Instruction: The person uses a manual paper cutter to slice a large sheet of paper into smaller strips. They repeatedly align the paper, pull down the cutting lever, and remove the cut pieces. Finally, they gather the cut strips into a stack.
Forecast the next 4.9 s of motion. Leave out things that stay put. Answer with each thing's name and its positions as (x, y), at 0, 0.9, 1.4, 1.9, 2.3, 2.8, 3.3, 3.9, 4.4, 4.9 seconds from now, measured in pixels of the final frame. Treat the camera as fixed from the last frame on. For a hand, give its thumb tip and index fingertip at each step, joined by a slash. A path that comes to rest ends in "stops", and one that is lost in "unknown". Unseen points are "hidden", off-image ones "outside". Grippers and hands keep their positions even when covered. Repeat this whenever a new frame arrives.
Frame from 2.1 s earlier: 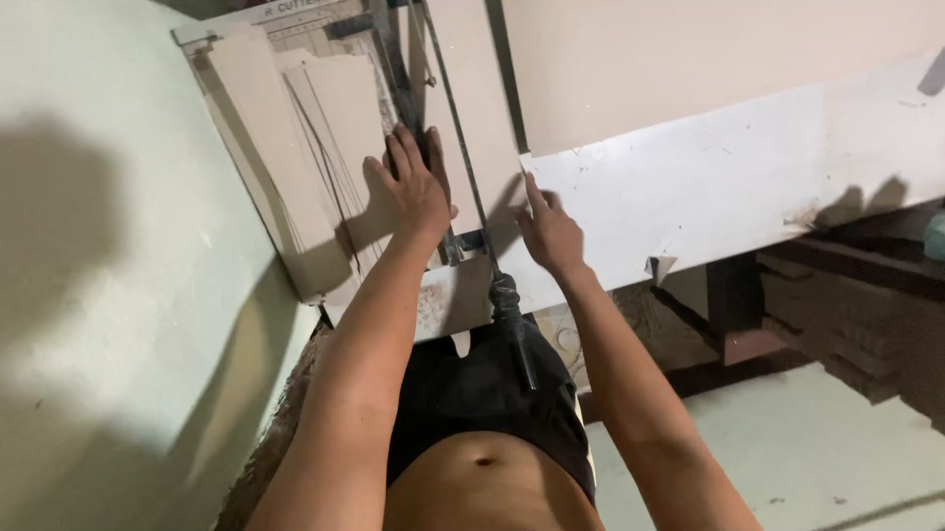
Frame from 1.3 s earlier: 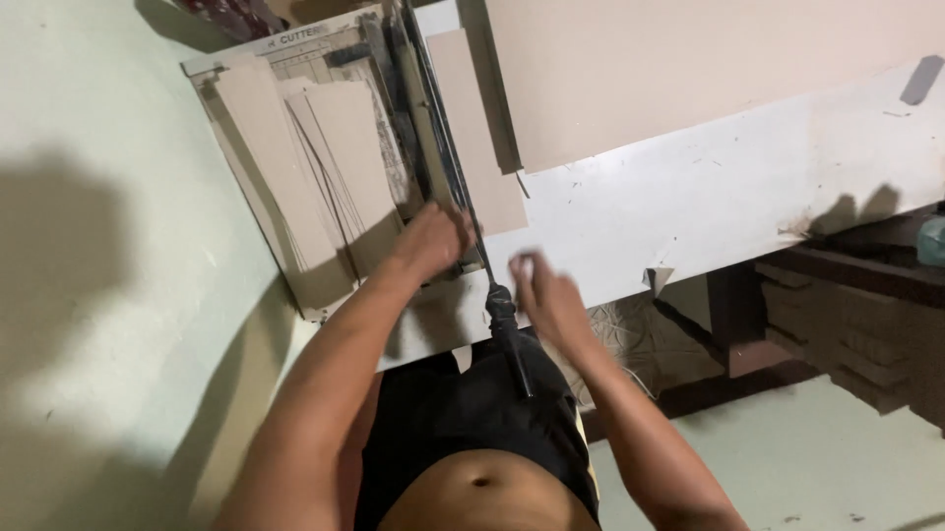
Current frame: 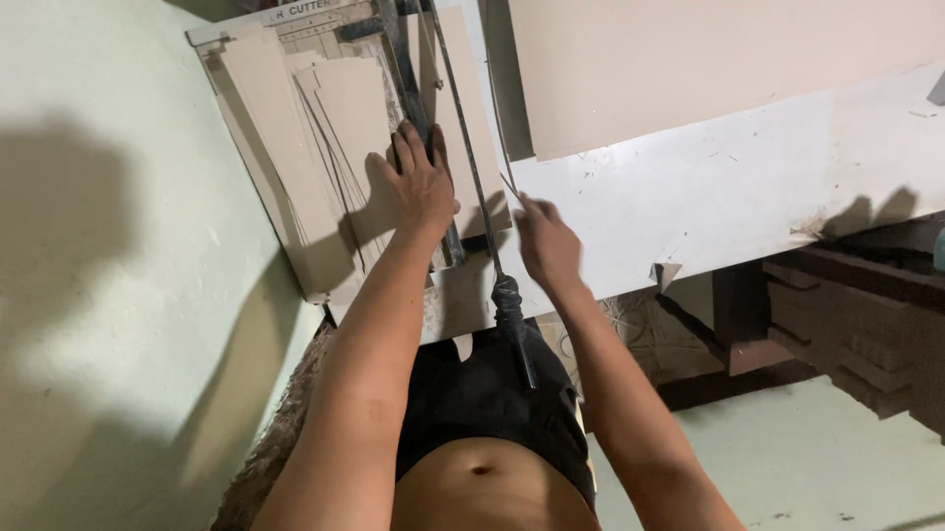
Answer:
large beige paper sheet: (716, 59) (716, 59) (716, 59) (716, 59) (716, 59) (716, 59) (716, 59) (716, 59) (716, 59) (766, 35)
narrow beige paper piece: (465, 125) (483, 114) (458, 147) (446, 134) (447, 129) (442, 126) (447, 143) (371, 204) (366, 162) (363, 164)
beige paper strip: hidden (392, 170) (368, 149) (368, 149) (368, 149) hidden hidden hidden hidden hidden
left hand: (455, 206)/(433, 148) (459, 266)/(451, 268) (418, 235)/(427, 221) (433, 195)/(431, 148) (445, 199)/(429, 121) (452, 208)/(433, 129) (475, 233)/(462, 243) (351, 216)/(349, 209) (400, 210)/(399, 192) (561, 118)/(537, 64)
right hand: (517, 214)/(518, 195) (500, 223)/(524, 212) (495, 236)/(502, 233) (471, 200)/(470, 189) (481, 197)/(470, 184) (482, 298)/(501, 269) (495, 340)/(512, 285) (582, 347)/(598, 307) (602, 327)/(615, 298) (582, 176)/(592, 150)

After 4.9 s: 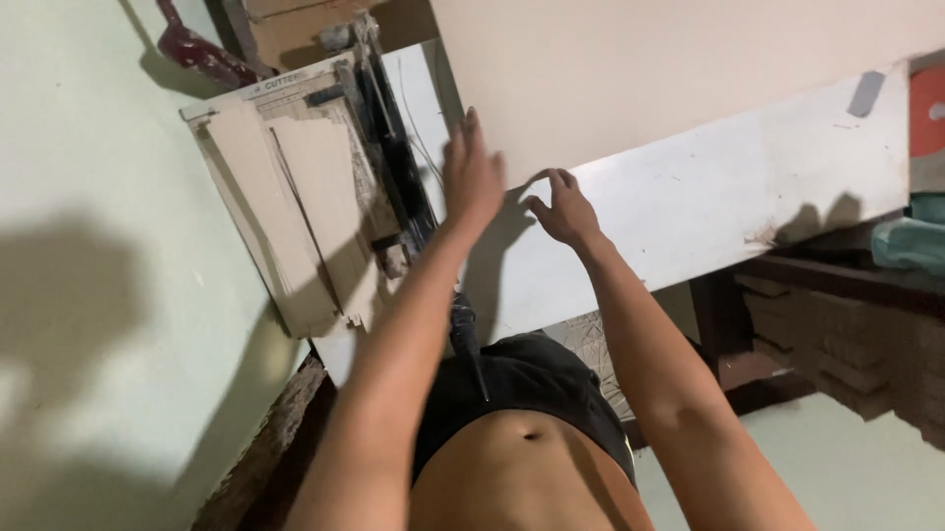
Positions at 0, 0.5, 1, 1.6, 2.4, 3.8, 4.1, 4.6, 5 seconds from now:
large beige paper sheet: (672, 71) (685, 58) (668, 90) (607, 110) (594, 138) (590, 158) (591, 150) (581, 141) (581, 141)
left hand: (498, 152)/(472, 110) (509, 139)/(501, 146) (383, 197)/(386, 186) (400, 248)/(396, 214) (405, 212)/(388, 160) (424, 230)/(400, 161) (422, 240)/(396, 162) (398, 237)/(386, 164) (395, 234)/(400, 162)
right hand: (527, 201)/(535, 178) (540, 191)/(547, 169) (602, 219)/(611, 218) (504, 236)/(507, 240) (484, 254)/(488, 256) (515, 246)/(508, 254) (507, 244)/(500, 250) (417, 352)/(462, 280) (433, 346)/(463, 301)

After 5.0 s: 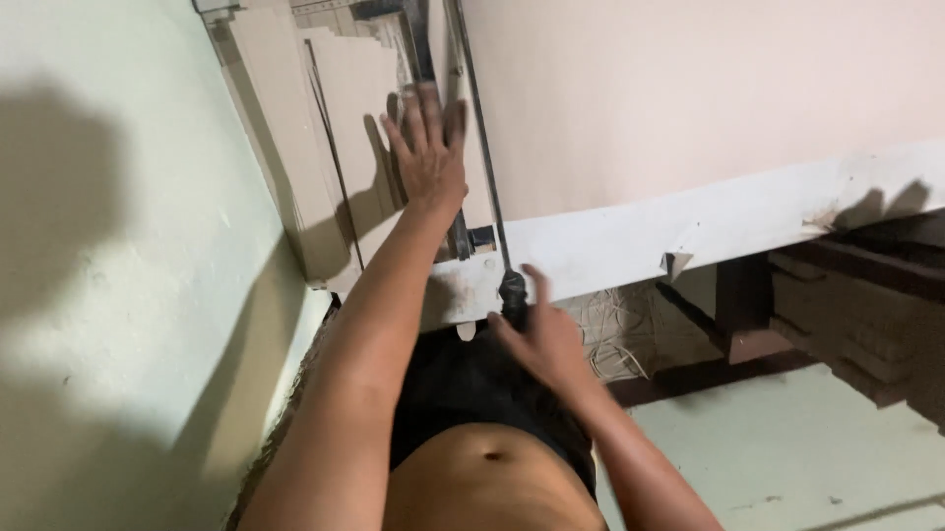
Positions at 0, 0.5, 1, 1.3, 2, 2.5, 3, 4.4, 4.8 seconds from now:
large beige paper sheet: (701, 94) (717, 94) (702, 107) (707, 101) (720, 91) (710, 102) (711, 104) (703, 106) (730, 101)
beige paper strip: (462, 89) (374, 156) (378, 129) (378, 129) hidden hidden hidden hidden hidden
beige paper strip: hidden hidden hidden (460, 108) (383, 165) (374, 137) (374, 137) hidden hidden
left hand: (444, 183)/(462, 98) (397, 232)/(410, 241) (465, 201)/(456, 117) (465, 204)/(457, 120) (411, 240)/(406, 249) (468, 204)/(455, 121) stops
right hand: (492, 317)/(524, 268) (603, 212)/(608, 226) (545, 224)/(542, 244) (499, 325)/(517, 266) (609, 207)/(611, 219) (563, 210)/(560, 219) (501, 292)/(515, 256) (560, 210)/(544, 236) (505, 307)/(522, 257)

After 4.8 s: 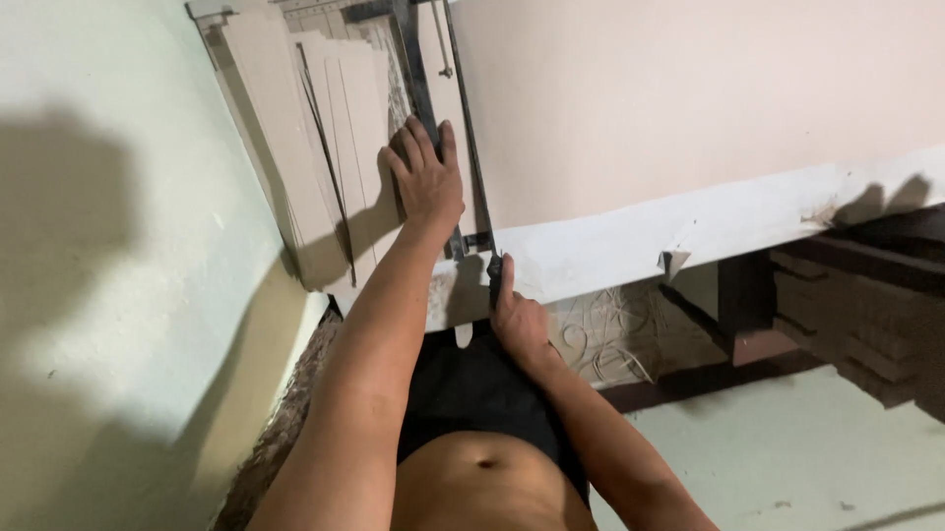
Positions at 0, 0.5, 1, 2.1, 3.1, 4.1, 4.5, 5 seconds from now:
large beige paper sheet: (694, 94) (694, 94) (712, 96) (693, 87) (648, 124) (692, 109) (687, 102) (648, 116)
beige paper strip: (450, 115) (450, 115) (366, 165) (361, 154) hidden hidden hidden hidden
beige paper strip: hidden hidden hidden (453, 129) (371, 146) (371, 146) hidden hidden
beige paper strip: hidden hidden hidden hidden hidden (452, 110) (373, 176) (360, 158)
left hand: (455, 203)/(443, 127) (460, 188)/(462, 141) (394, 232)/(416, 219) (476, 199)/(467, 204) (454, 203)/(439, 112) (461, 198)/(467, 143) (433, 239)/(426, 244) (472, 207)/(450, 118)
right hand: (495, 307)/(512, 256) (492, 343)/(533, 272) (572, 230)/(577, 240) (523, 283)/(522, 272) (535, 215)/(526, 230) (481, 332)/(522, 270) (572, 217)/(576, 230) (530, 223)/(519, 236)

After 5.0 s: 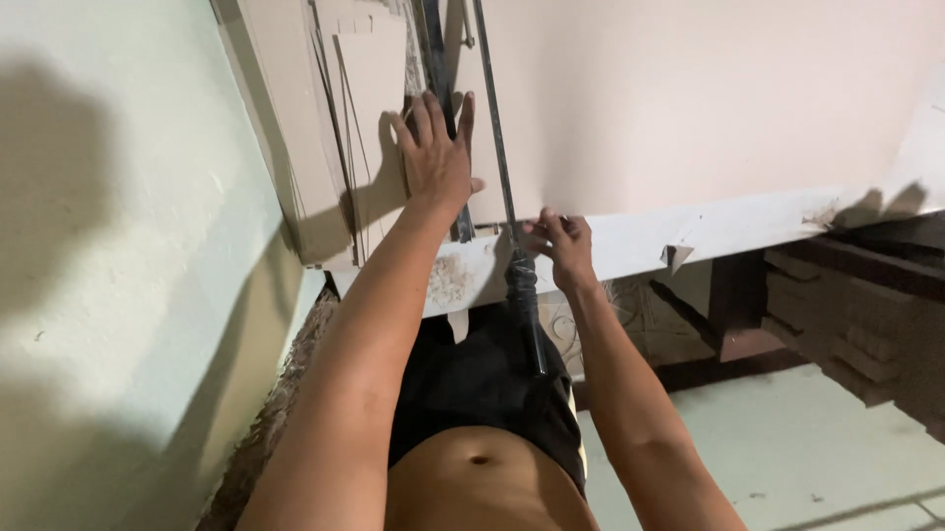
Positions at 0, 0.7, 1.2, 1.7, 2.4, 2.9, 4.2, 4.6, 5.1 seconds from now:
paper cutter lever with black handle: (514, 236) (498, 224) (509, 234) (509, 234) (504, 230) (516, 239) stops
large beige paper sheet: (679, 100) (698, 95) (703, 93) (673, 102) (688, 93) (700, 96) (683, 98) (683, 98) (690, 105)
beige paper strip: hidden (467, 92) (434, 141) (374, 125) (374, 125) hidden hidden hidden hidden
beige paper strip: hidden hidden hidden hidden (472, 92) (410, 147) (396, 118) hidden hidden
beige paper strip: hidden hidden hidden hidden hidden hidden (478, 99) (416, 120) (382, 136)
left hand: (485, 188)/(470, 91) (453, 185)/(456, 93) (434, 232)/(421, 244) (473, 177)/(466, 96) (444, 181)/(462, 87) (419, 230)/(414, 238) (428, 159)/(488, 95) (453, 211)/(444, 231) (374, 178)/(404, 165)
right hand: (545, 207)/(531, 220) (494, 278)/(510, 236) (583, 198)/(586, 211) (538, 205)/(526, 214) (497, 284)/(518, 249) (593, 201)/(593, 216) (496, 307)/(535, 251) (574, 251)/(568, 237) (622, 208)/(623, 217)

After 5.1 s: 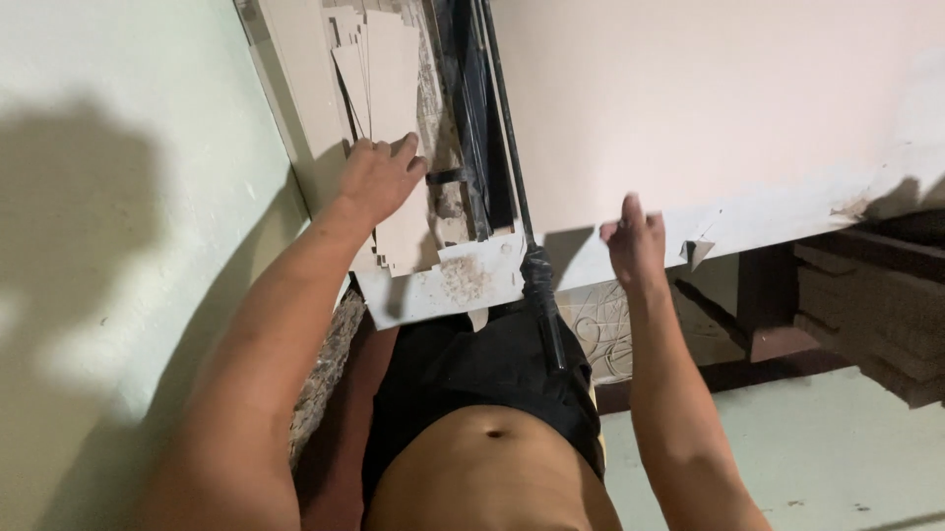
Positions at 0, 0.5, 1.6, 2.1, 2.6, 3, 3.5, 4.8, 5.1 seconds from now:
large beige paper sheet: (694, 97) (655, 108) (670, 81) (678, 72) (646, 99) (640, 91) (658, 76) hidden hidden
beige paper strip: (396, 140) (390, 114) (390, 114) hidden hidden hidden hidden hidden hidden
beige paper strip: hidden hidden (474, 124) (393, 136) (390, 113) (390, 113) (390, 113) hidden hidden
beige paper strip: hidden hidden hidden hidden hidden hidden (477, 85) (385, 139) (388, 142)
left hand: (389, 180)/(417, 167) (496, 179)/(476, 89) (488, 212)/(487, 224) (427, 204)/(438, 197) (453, 192)/(479, 164) (483, 181)/(471, 85) (473, 175)/(471, 95) (426, 212)/(422, 185) (454, 257)/(448, 222)
right hand: (631, 203)/(634, 211) (579, 194)/(570, 207) (592, 187)/(610, 192) (606, 145)/(594, 162) (576, 219)/(574, 228) (569, 191)/(561, 207) (506, 264)/(522, 236) unknown

